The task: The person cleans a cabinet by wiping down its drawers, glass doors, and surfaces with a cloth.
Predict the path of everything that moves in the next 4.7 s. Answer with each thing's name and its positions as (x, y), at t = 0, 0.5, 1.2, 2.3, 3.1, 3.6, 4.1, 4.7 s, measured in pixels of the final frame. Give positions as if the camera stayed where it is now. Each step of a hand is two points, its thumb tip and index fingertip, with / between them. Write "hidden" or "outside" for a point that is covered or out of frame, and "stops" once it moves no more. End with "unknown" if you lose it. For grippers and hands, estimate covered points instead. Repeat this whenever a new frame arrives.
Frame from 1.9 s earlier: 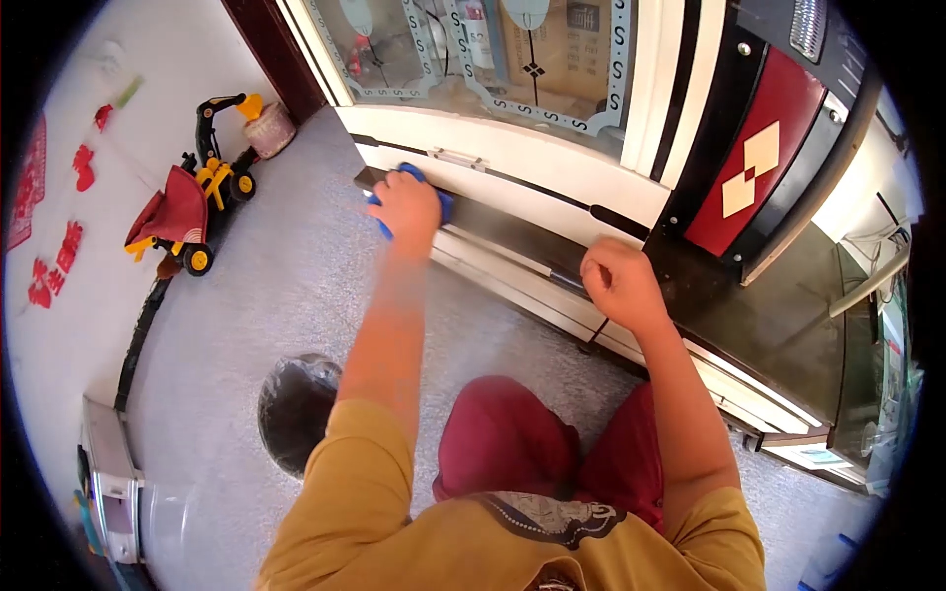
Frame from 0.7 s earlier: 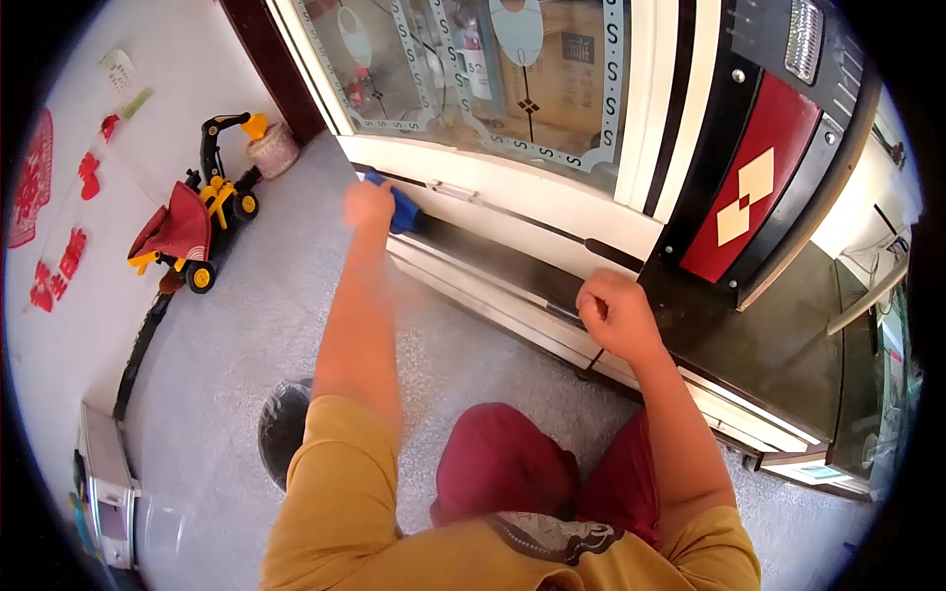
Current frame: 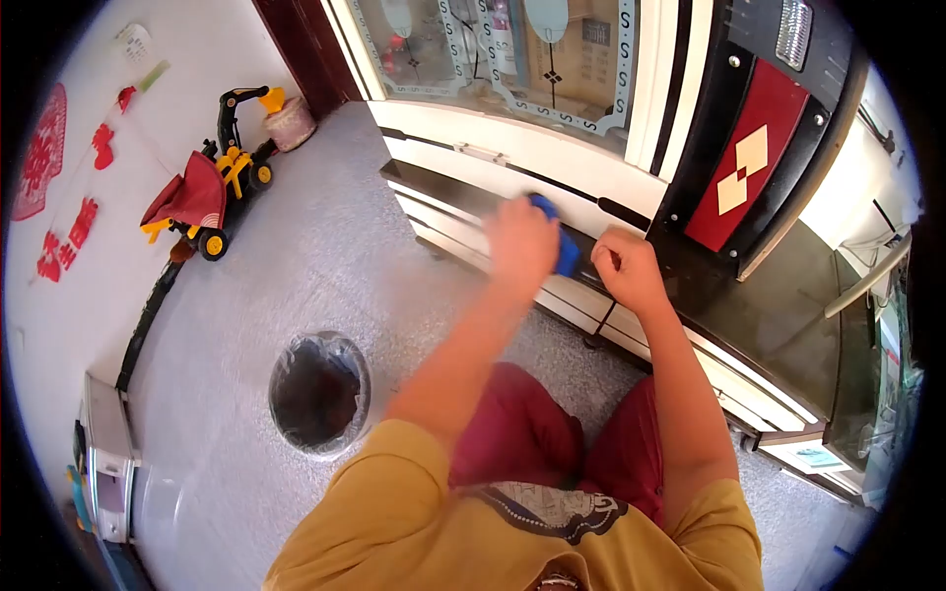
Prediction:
blue cleaning cloth: (553, 236) (536, 231) (412, 167) (725, 289) (675, 278) (785, 352) (623, 275) (789, 384)
left hand: (554, 224)/(533, 222) (537, 217)/(516, 216) (415, 164)/(398, 168) (544, 226)/(561, 224) (540, 217)/(546, 223) (540, 225)/(549, 228) stops
right hand: (600, 251)/(601, 257) (608, 249)/(607, 257) (606, 247)/(605, 255) (715, 308)/(733, 279) (666, 291)/(681, 272) (779, 359)/(792, 350) (615, 294)/(623, 260) (784, 399)/(798, 375)

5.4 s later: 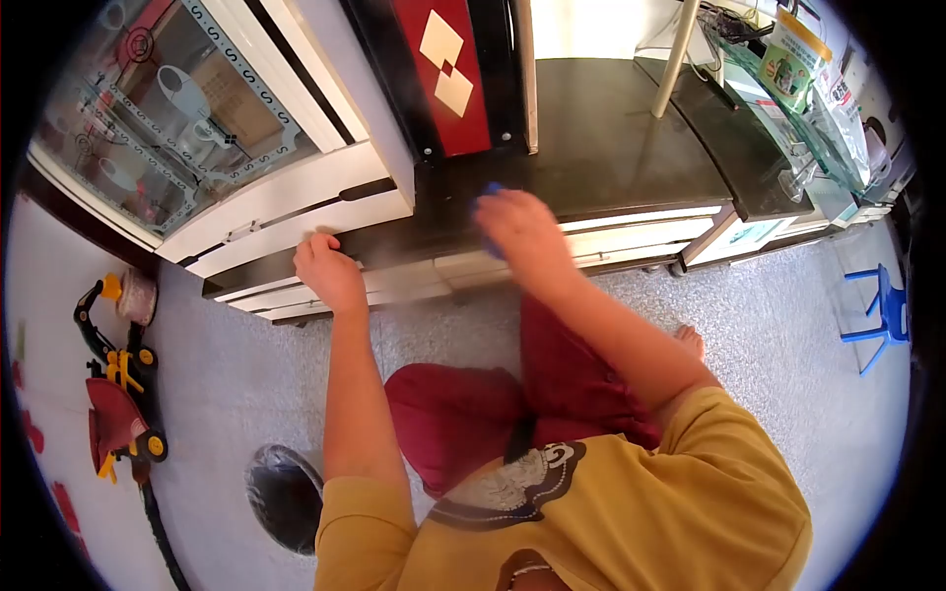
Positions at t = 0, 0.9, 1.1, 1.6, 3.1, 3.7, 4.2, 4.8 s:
blue cleaning cloth: (491, 216) (670, 197) (709, 197) (531, 217) (384, 242) (369, 237) (268, 265) (217, 298)
left hand: (327, 251)/(334, 244) (324, 254)/(329, 247) (326, 253)/(330, 244) (326, 250)/(332, 244) (349, 280)/(345, 259) (393, 249)/(360, 228) (280, 283)/(257, 263) (232, 285)/(221, 275)
right hand: (501, 237)/(483, 214) (681, 212)/(671, 192) (716, 211)/(709, 185) (543, 229)/(523, 210) (396, 260)/(375, 245) (463, 170)/(452, 170) (471, 180)/(463, 179) (466, 179)/(460, 178)

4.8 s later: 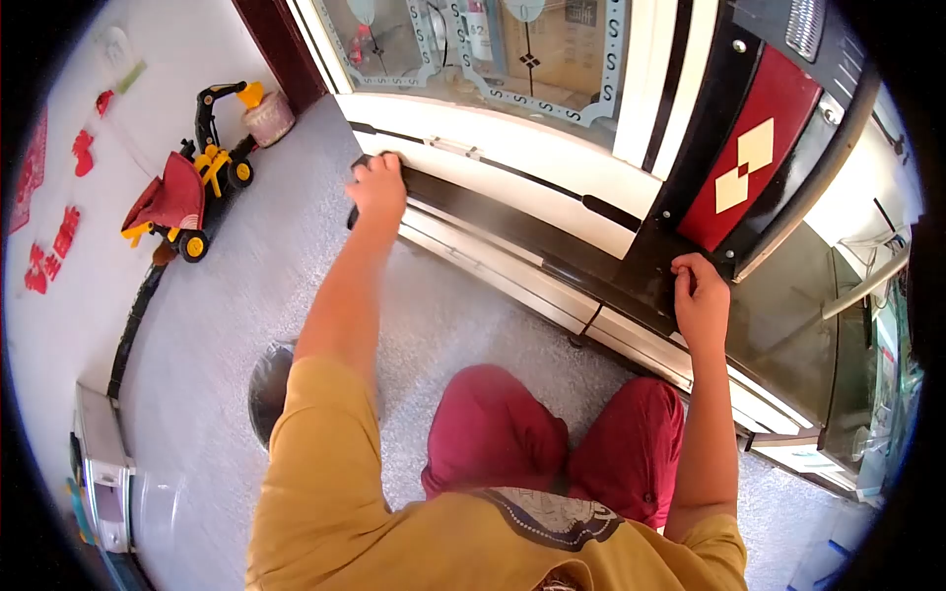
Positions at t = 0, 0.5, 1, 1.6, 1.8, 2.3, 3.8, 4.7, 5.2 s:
blue cleaning cloth: (367, 180) (586, 249) (450, 192) (360, 161) (379, 166) (553, 235) (436, 183) (536, 237) (388, 172)
left hand: (390, 180)/(386, 164) (579, 286)/(586, 243) (445, 217)/(445, 188) (362, 176)/(357, 158) (390, 187)/(383, 165) (549, 270)/(554, 229) (440, 212)/(436, 187) (521, 263)/(535, 224) (383, 189)/(386, 165)

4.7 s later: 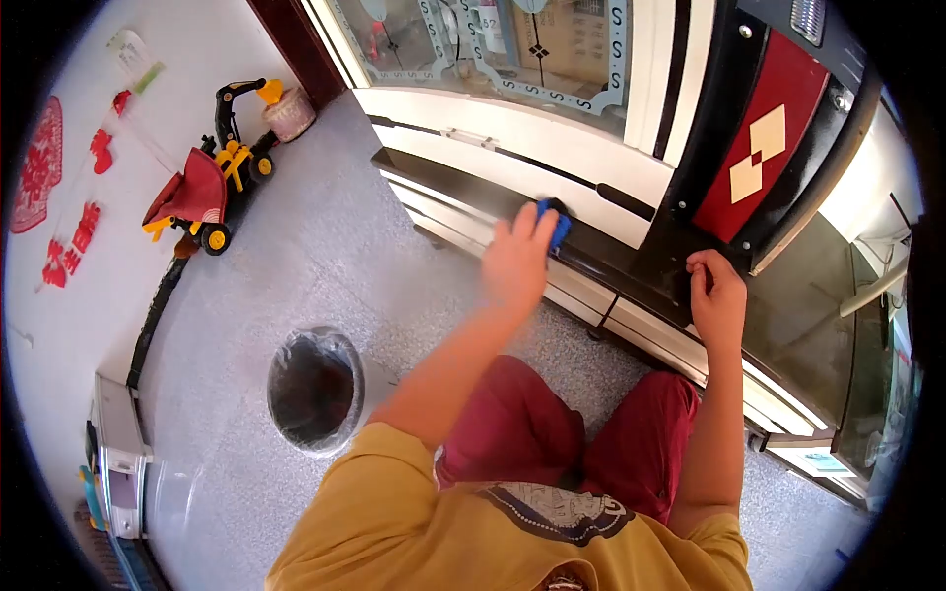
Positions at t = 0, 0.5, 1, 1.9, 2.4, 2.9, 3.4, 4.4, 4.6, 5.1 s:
blue cleaning cloth: (551, 226) (407, 164) (437, 182) (577, 281) (496, 233) (409, 200) (506, 247) (626, 303) (678, 336) (754, 392)
left hand: (537, 252)/(550, 214) (402, 181)/(405, 157) (456, 207)/(425, 172) (573, 286)/(542, 246) (495, 243)/(462, 211) (406, 193)/(380, 171) (508, 256)/(489, 225) (601, 328)/(599, 287) (646, 359)/(652, 316) (723, 413)/(745, 378)
right hand: (700, 266)/(696, 260) (699, 263)/(695, 257) (696, 260)/(694, 257) (694, 263)/(692, 258) (692, 262)/(690, 255) (692, 262)/(690, 257) (691, 261)/(691, 257) (632, 355)/(641, 319) (675, 380)/(692, 349) (726, 424)/(757, 400)

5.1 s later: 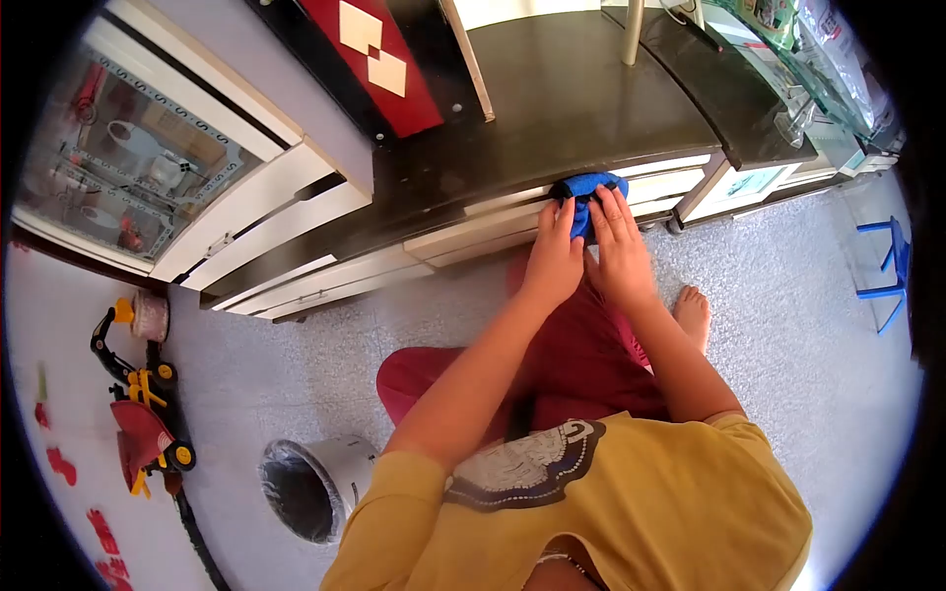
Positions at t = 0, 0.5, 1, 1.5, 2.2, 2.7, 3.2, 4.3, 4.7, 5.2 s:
blue cleaning cloth: (587, 199) (476, 228) (477, 227) (613, 204) (456, 249) (363, 277) (373, 266) (278, 300) (364, 270) (384, 246)
left hand: (577, 240)/(567, 197) (460, 267)/(445, 227) (468, 272)/(450, 232) (543, 263)/(540, 219) (408, 351)/(404, 332) (395, 328)/(381, 310) (360, 268)/(349, 276) (258, 299)/(270, 295) (346, 268)/(333, 279) (373, 258)/(374, 242)
right hand: (590, 246)/(591, 203) (475, 266)/(473, 242) (488, 263)/(484, 241) (624, 222)/(618, 195) (484, 253)/(456, 235) (382, 279)/(367, 269) (355, 243)/(345, 240) (360, 208)/(359, 204) (361, 210)/(362, 205) (411, 291)/(368, 273)

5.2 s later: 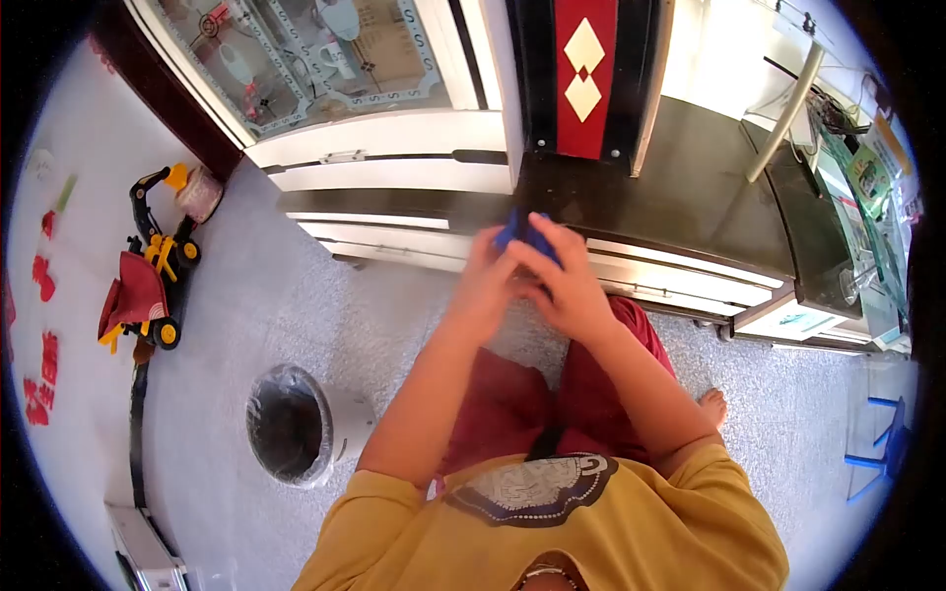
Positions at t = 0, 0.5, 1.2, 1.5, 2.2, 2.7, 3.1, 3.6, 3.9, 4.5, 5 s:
blue cleaning cloth: (526, 236) (563, 180) (673, 224) (721, 220) (533, 201) (713, 235) (726, 242) (528, 227) (472, 213) (445, 208) (478, 219)
left hand: (513, 242)/(511, 229) (520, 195)/(527, 177) (458, 224)/(471, 205) (419, 201)/(419, 192) (427, 202)/(424, 193) (428, 202)/(425, 194) (428, 201)/(426, 194) (429, 210)/(426, 200) (479, 242)/(451, 225) (444, 188)/(400, 184) (469, 200)/(448, 193)
right hand: (528, 286)/(511, 252) (531, 207)/(537, 163) (677, 239)/(676, 203) (717, 230)/(727, 205) (522, 231)/(519, 195) (719, 255)/(723, 220) (726, 262)/(732, 228) (542, 261)/(515, 224) (475, 243)/(462, 209) (543, 194)/(534, 176) (536, 194)/(529, 182)

